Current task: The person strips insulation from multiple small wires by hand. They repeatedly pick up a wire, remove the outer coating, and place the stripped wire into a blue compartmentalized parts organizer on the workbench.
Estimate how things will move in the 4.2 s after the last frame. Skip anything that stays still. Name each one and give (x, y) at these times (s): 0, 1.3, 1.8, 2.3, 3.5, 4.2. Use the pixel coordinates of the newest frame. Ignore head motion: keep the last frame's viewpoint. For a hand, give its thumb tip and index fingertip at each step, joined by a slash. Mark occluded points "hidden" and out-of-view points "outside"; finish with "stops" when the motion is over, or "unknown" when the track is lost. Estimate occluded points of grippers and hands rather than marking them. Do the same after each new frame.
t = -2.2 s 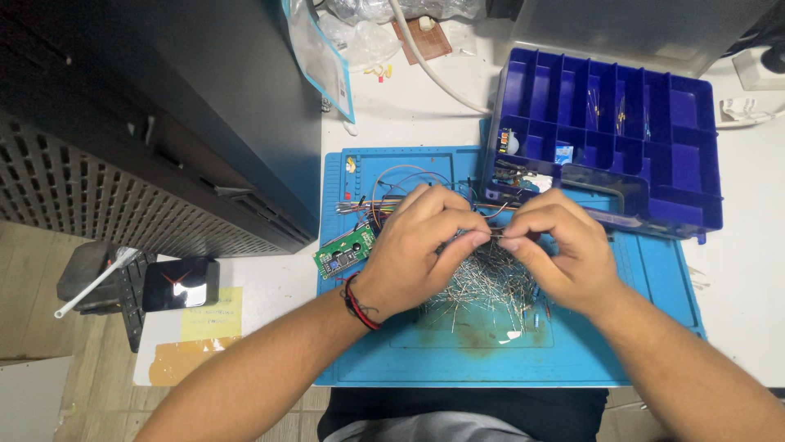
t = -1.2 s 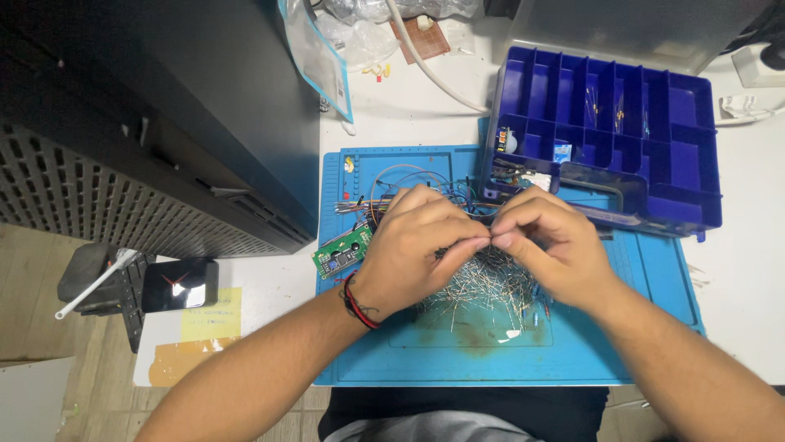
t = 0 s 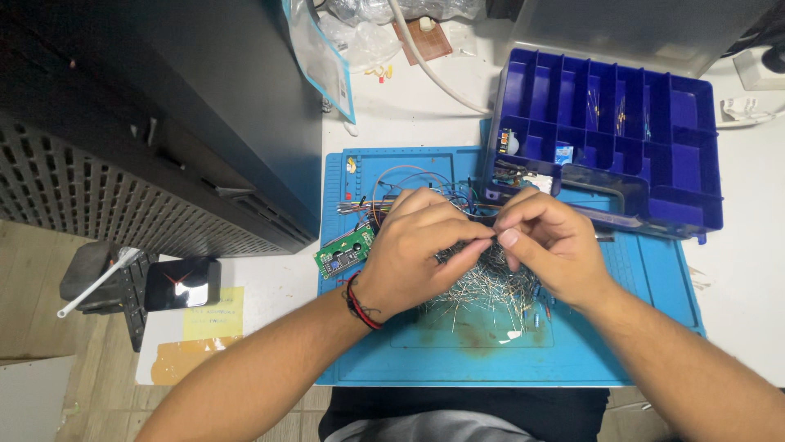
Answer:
small resistor with thin wire leads: (495, 235) (495, 231) (494, 237) (583, 165) hidden hidden
left hand: (484, 240)/(491, 235) (482, 241)/(488, 236) (489, 244)/(486, 232) (464, 209)/(467, 201) (343, 183)/(413, 196) (435, 201)/(451, 217)
right hand: (504, 233)/(501, 228) (515, 235)/(511, 223) (494, 240)/(503, 233) (586, 164)/(591, 164) (455, 285)/(458, 269) (476, 256)/(476, 253)

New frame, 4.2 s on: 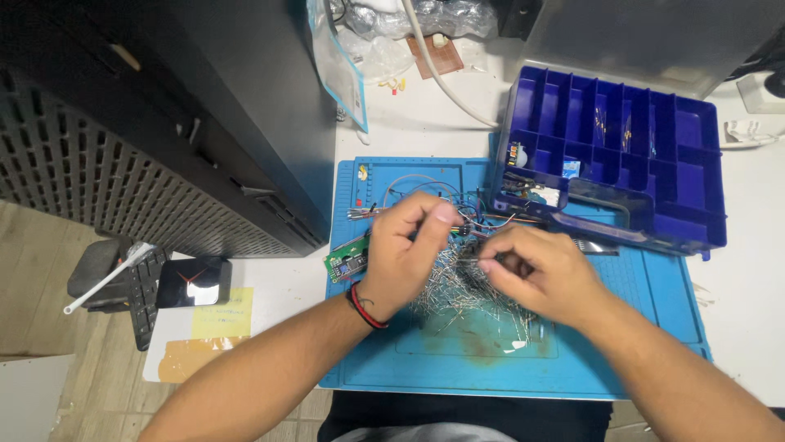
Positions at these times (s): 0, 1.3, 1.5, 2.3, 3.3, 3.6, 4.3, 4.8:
small resistor with thin wire leads: (476, 259) (501, 247) (503, 250) (504, 253) stops
left hand: (448, 207)/(462, 224) (494, 245)/(501, 241) (494, 250)/(501, 246) (495, 253)/(498, 249) (492, 248)/(502, 248) (492, 245)/(494, 243) (497, 251)/(505, 249) (500, 253)/(505, 251)
right hand: (484, 264)/(484, 261) (499, 250)/(506, 242) (497, 253)/(506, 245) (510, 256)/(511, 255) (509, 252)/(507, 256) (526, 248)/(524, 251) (509, 254)/(510, 251) (513, 252)/(515, 254)

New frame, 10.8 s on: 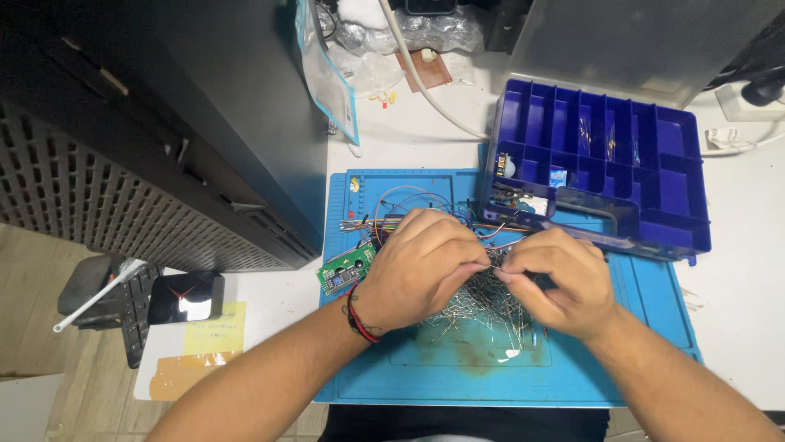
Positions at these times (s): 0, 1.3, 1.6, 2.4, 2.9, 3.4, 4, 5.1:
small resistor with thin wire leads: (495, 266) (491, 254) (496, 249) (493, 257) (493, 253) (494, 255) (504, 250) (500, 263)
left hand: (481, 261)/(485, 256) (482, 258)/(484, 253) (482, 254)/(491, 249) (479, 253)/(491, 248) (479, 254)/(485, 248) (481, 255)/(488, 253) (481, 259)/(487, 257) (490, 276)/(499, 269)
right hand: (499, 267)/(502, 270) (490, 253)/(493, 253) (498, 258)/(503, 245) (494, 256)/(494, 256) (497, 254)/(500, 252) (500, 254)/(501, 253) (521, 245)/(516, 247) (510, 260)/(497, 241)

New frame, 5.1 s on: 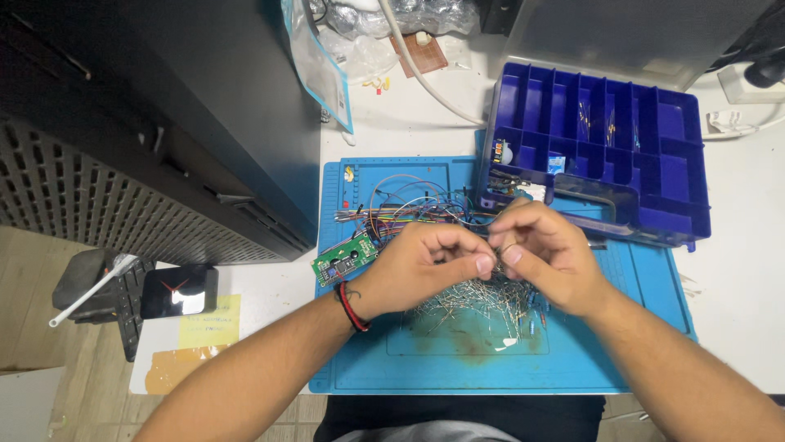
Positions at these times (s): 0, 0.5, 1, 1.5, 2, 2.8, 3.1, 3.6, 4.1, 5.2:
small resistor with thin wire leads: hidden hidden hidden hidden hidden hidden (458, 262) (476, 236) (490, 242) (495, 255)
left hand: (488, 266)/(496, 259) (483, 243)/(494, 236) (457, 222)/(468, 225) (429, 204)/(446, 208) (418, 198)/(438, 206) (417, 197)/(437, 206) (420, 198)/(439, 208) (459, 220)/(466, 209) (482, 242)/(493, 236) (494, 258)/(502, 253)
right hand: (507, 250)/(495, 231) (480, 268)/(500, 207) (591, 138)/(641, 67) (528, 218)/(548, 202) (458, 293)/(460, 268) (457, 281)/(460, 266) (467, 265)/(471, 262) (485, 244)/(485, 246) (495, 251)/(498, 243) (494, 260)/(501, 257)

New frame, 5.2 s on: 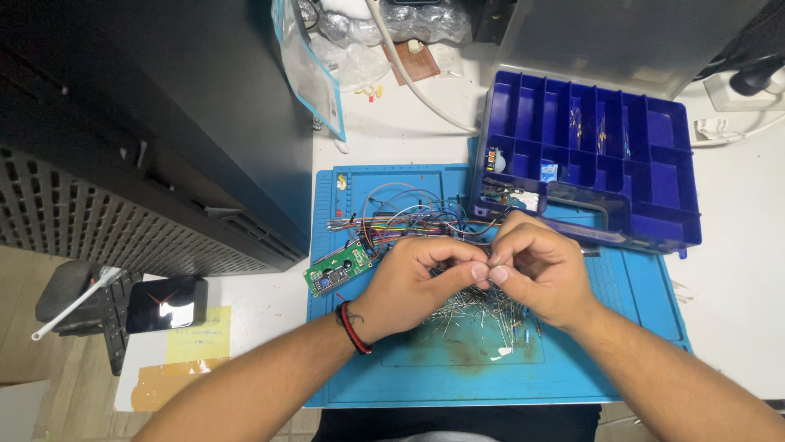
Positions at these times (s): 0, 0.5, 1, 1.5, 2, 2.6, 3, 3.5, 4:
right hand: (487, 268)/(495, 265) (489, 267)/(496, 262) (498, 258)/(506, 245) (486, 268)/(498, 267) (491, 261)/(503, 265) (493, 264)/(498, 269) (502, 261)/(512, 269) (490, 268)/(502, 267) (495, 270)/(503, 272)

